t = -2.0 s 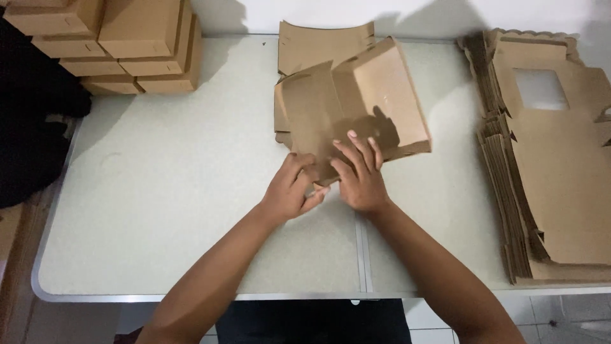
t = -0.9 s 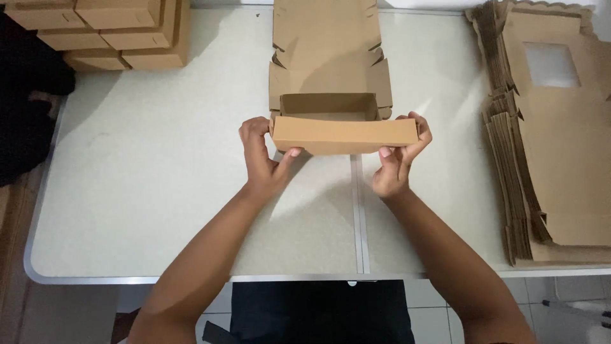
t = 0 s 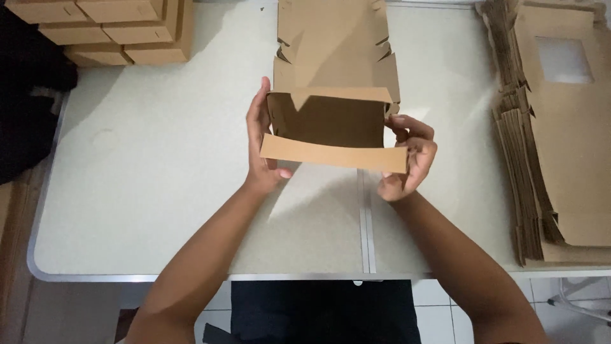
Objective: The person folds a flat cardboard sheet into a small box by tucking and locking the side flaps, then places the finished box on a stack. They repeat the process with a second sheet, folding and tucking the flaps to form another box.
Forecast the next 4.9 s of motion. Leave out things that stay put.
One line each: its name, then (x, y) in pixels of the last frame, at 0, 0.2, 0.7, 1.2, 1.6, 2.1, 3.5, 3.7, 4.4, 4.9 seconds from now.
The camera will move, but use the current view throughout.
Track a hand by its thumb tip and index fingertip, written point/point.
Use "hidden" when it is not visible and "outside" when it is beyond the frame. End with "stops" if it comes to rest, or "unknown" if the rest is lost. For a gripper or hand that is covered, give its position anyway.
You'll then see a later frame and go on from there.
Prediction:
small brown cardboard box: (332, 129) (331, 133) (337, 138) (309, 160) (307, 172) (326, 211) (327, 132) stops
left hand: (294, 184)/(262, 88) (294, 181)/(253, 91) (303, 186)/(273, 135) (257, 108)/(287, 94) (272, 110)/(308, 109) (322, 162)/(337, 176) (279, 119)/(280, 96) (280, 119)/(286, 90) (289, 121)/(282, 100) (294, 126)/(289, 103)
right hand: (383, 170)/(402, 150) (381, 175)/(401, 153) (388, 171)/(409, 149) (349, 238)/(357, 189) (331, 235)/(361, 206) (354, 241)/(377, 243) (377, 150)/(386, 110) (382, 141)/(387, 99) (372, 141)/(382, 111) (364, 136)/(380, 106)

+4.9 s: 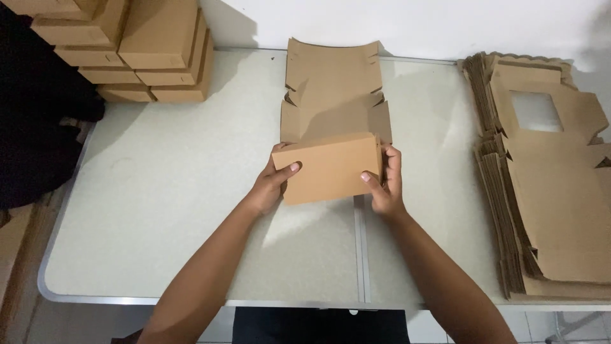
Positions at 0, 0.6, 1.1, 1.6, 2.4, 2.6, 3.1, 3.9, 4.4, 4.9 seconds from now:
small brown cardboard box: (328, 169) (325, 169) (324, 175) (320, 178) (325, 180) (324, 180) (324, 178) (326, 179) (336, 162) (307, 162)
left hand: (300, 162)/(295, 142) (294, 163)/(286, 144) (285, 162)/(293, 147) (287, 165)/(283, 150) (296, 172)/(290, 154) (288, 168)/(284, 153) (290, 166)/(286, 158) (291, 165)/(283, 153) (292, 159)/(284, 135) (277, 152)/(272, 131)
right hand: (360, 174)/(375, 149) (359, 175)/(368, 134) (351, 193)/(362, 158) (349, 184)/(357, 154) (359, 176)/(360, 148) (361, 177)/(360, 151) (365, 172)/(358, 154) (362, 177)/(362, 161) (384, 179)/(390, 162) (338, 196)/(352, 156)

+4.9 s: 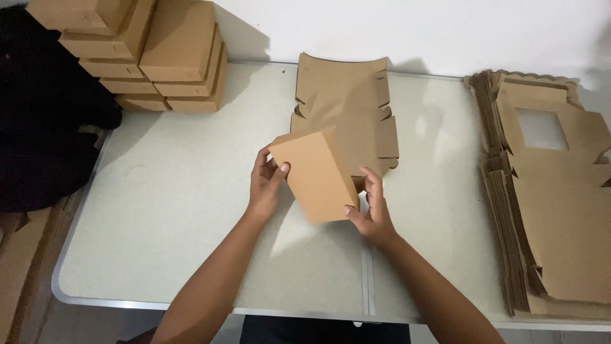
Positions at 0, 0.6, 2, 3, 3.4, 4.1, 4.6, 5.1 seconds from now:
small brown cardboard box: (315, 175) (329, 183) (338, 175) (353, 157) (349, 167) (344, 182) (343, 187) (339, 192)
left hand: (287, 164)/(281, 144) (325, 190)/(313, 152) (298, 166)/(298, 147) (326, 196)/(320, 156) (320, 192)/(315, 161) (319, 194)/(302, 154) (306, 182)/(305, 162) (312, 184)/(310, 167)
right hand: (344, 209)/(359, 170) (336, 209)/(359, 164) (375, 177)/(391, 153) (397, 168)/(414, 148) (392, 176)/(392, 154) (374, 196)/(387, 164) (370, 194)/(386, 167) (368, 198)/(377, 179)

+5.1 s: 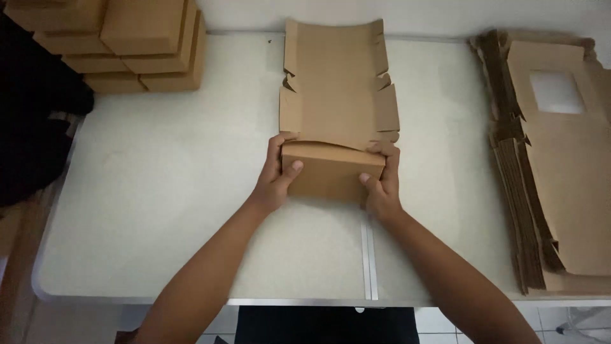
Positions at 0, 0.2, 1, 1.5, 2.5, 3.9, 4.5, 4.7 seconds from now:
small brown cardboard box: (333, 169) (329, 173) (327, 167) (330, 160) (326, 157) (329, 168) stops
left hand: (302, 161)/(299, 142) (296, 164)/(295, 148) (320, 187)/(311, 148) (311, 166)/(301, 138) (308, 163)/(285, 129) (325, 192)/(321, 197) (322, 195)/(321, 201) (322, 195)/(318, 204)
right hand: (366, 174)/(375, 153) (359, 181)/(372, 162) (346, 189)/(345, 168) (350, 175)/(350, 153) (354, 176)/(374, 137) (327, 196)/(328, 199) (366, 190)/(378, 199) (375, 173)/(374, 164)

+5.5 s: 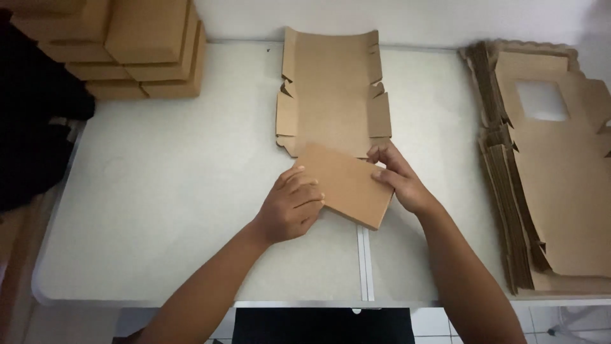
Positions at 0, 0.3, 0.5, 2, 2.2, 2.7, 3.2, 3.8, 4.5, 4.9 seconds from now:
small brown cardboard box: (344, 185) (343, 156) (349, 136) (322, 166) (274, 120) (140, 56) (129, 35) (130, 17) (130, 11) (129, 26)
left hand: (321, 201)/(320, 207) (323, 199)/(327, 191) (321, 202)/(306, 161) (291, 174)/(287, 148) (242, 137)/(235, 127) (113, 87)/(98, 89) (110, 53)/(71, 78) (166, 29)/(104, 19) (186, 38)/(131, 19) (295, 131)/(269, 102)
right hand: (375, 175)/(369, 159) (387, 169)/(389, 135) (367, 177)/(393, 132) (364, 172)/(395, 136) (362, 171)/(391, 134) (351, 178)/(370, 140) (344, 182)/(365, 137) (343, 179)/(363, 135) (349, 168)/(358, 140) (371, 156)/(394, 129)

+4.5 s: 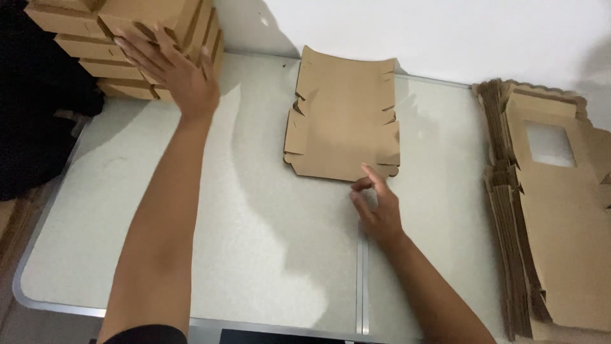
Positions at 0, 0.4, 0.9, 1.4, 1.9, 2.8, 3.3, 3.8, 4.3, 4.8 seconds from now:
small brown cardboard box: (153, 17) (150, 33) stops
flat die-cut cardboard sheet: (345, 117) (345, 117) (347, 119) (346, 118) (346, 117) (343, 93) (357, 133) (350, 136) (356, 138) (361, 123)
left hand: (204, 47)/(152, 24) (302, 149)/(279, 117) (306, 160)/(287, 128) (302, 148)/(288, 126) (296, 145)/(298, 143) (285, 149)/(291, 139) (302, 172)/(294, 152) (294, 173)/(287, 147) (304, 178)/(304, 156) (303, 171)/(295, 144)
right hand: (354, 193)/(365, 165) (375, 182)/(401, 157) (373, 183)/(399, 153) (375, 169)/(386, 164) (391, 154)/(389, 160) (393, 172)/(397, 171) (404, 190)/(408, 193) (383, 207)/(390, 188) (377, 211)/(382, 190) (359, 207)/(377, 189)

